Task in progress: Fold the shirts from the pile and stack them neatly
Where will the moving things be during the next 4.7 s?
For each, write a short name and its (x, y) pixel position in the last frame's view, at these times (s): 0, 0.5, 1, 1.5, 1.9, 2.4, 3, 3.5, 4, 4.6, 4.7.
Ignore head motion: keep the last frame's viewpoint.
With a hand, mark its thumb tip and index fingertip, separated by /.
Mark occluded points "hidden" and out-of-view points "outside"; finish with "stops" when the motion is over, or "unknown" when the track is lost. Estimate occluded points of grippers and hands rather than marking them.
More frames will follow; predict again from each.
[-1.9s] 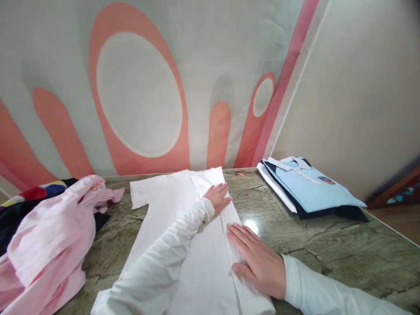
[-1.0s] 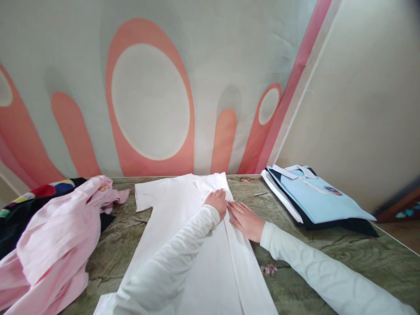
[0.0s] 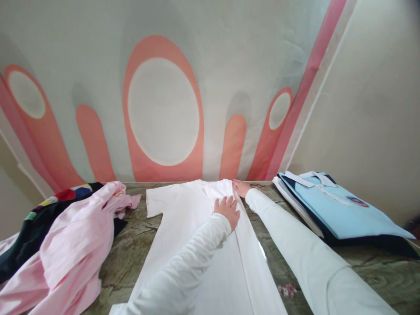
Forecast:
left hand: (240, 211)/(237, 201) (250, 227)/(243, 208) unknown
right hand: (234, 186)/(231, 181) (238, 182)/(236, 179) (234, 187)/(235, 187) (233, 185)/(235, 187) (236, 181)/(238, 181) (240, 204)/(234, 198) (242, 199)/(239, 193) stops

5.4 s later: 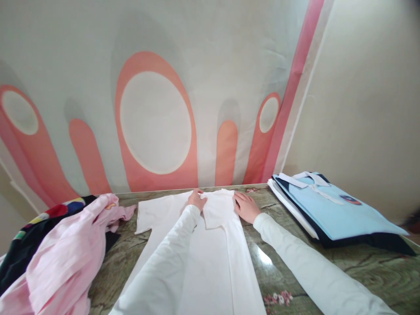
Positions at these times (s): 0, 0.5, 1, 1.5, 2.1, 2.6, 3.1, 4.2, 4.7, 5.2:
white T-shirt: (199, 248) (200, 249) (206, 252) (207, 250) (204, 254) (206, 251) (208, 252) stops
left hand: (206, 199)/(203, 194) (209, 199)/(209, 192) (230, 213)/(227, 202) (230, 207)/(226, 198) unknown
right hand: (237, 205)/(232, 196) (223, 204)/(226, 194) (228, 195)/(227, 188) (244, 226)/(242, 211) (261, 301)/(246, 258) (253, 276)/(241, 242) unknown

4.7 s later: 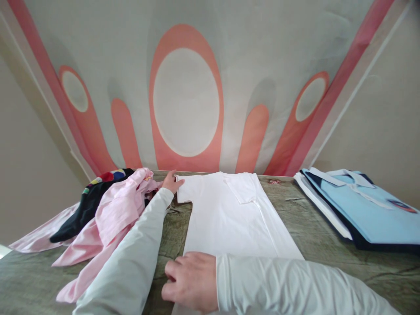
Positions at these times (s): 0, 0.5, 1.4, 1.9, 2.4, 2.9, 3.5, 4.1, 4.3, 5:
white T-shirt: (231, 229) (232, 229) (250, 228) (249, 230) (247, 230) (243, 226) (244, 226) (243, 228) (243, 227) (255, 227)
left hand: (184, 181)/(177, 171) (187, 177)/(180, 168) (238, 178)/(233, 172) (208, 180)/(214, 179) (213, 184)/(217, 180) (209, 183)/(210, 177) (216, 185)/(216, 177) (222, 189)/(222, 181) (222, 188)/(222, 180) (220, 193)/(212, 185)
right hand: (181, 300)/(171, 293) (173, 290)/(183, 294) (226, 291)/(242, 298) (227, 296)/(243, 302) (249, 279)/(236, 273) (238, 180)/(240, 180) (243, 179)/(243, 176) (245, 181)/(244, 176) (248, 181)/(247, 176) (253, 221)/(245, 203)

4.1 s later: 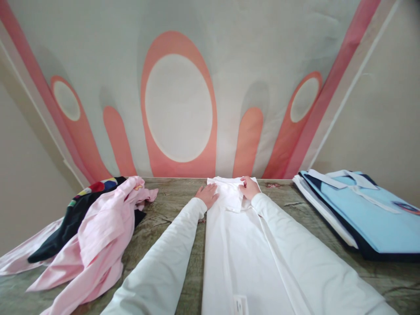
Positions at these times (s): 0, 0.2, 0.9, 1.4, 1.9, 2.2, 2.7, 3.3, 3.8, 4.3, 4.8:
white T-shirt: (241, 237) (241, 237) (252, 237) (248, 221) (251, 220) (251, 218) (250, 219) (251, 223) (243, 238) (237, 244) (240, 241)
left hand: (218, 195)/(218, 187) (218, 195)/(218, 186) (215, 201)/(207, 192) (184, 190)/(185, 187) (187, 189)/(187, 190) (187, 189)/(185, 190) (214, 197)/(210, 190) (230, 208)/(222, 196) (220, 202)/(223, 195) (231, 215)/(230, 201) (236, 220)/(234, 204)
right hand: (241, 186)/(240, 181) (245, 187)/(244, 181) (250, 231)/(242, 211) (249, 222)/(238, 203) outside/(237, 267) outside/(238, 269) outside/(239, 270) (297, 222)/(282, 219) (294, 273)/(280, 261) (262, 257)/(255, 254) (229, 190)/(222, 186)

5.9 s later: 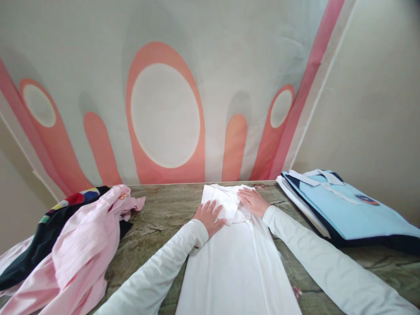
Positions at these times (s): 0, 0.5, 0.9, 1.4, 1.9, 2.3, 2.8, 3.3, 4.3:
left hand: (225, 221)/(223, 207) (216, 190)/(219, 187) (210, 187)/(210, 187) (207, 186)/(208, 186) (213, 187)/(213, 186) (220, 195)/(219, 192) (220, 196)/(218, 192) (220, 196)/(218, 189) (206, 190)/(207, 182)
right hand: (241, 199)/(237, 195) (235, 193)/(236, 194) (235, 194)/(237, 195) (237, 193)/(235, 193) (236, 194)/(235, 196) (235, 195)/(237, 198) (237, 192)/(237, 192) (238, 191)/(237, 193) (230, 194)/(228, 191)

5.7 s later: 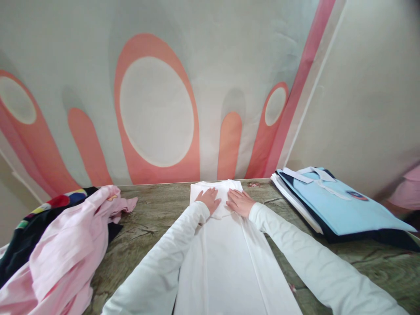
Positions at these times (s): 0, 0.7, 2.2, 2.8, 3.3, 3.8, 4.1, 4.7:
left hand: (218, 200)/(217, 191) (225, 207)/(221, 195) (202, 195)/(203, 190) (202, 195)/(201, 186) (199, 193)/(199, 188) (201, 194)/(202, 188) (202, 195)/(201, 188) (195, 185)/(196, 185)
right hand: (227, 202)/(227, 192) (232, 185)/(230, 183) (232, 190)/(228, 187) (224, 195)/(226, 193) (225, 192)/(225, 187) stops

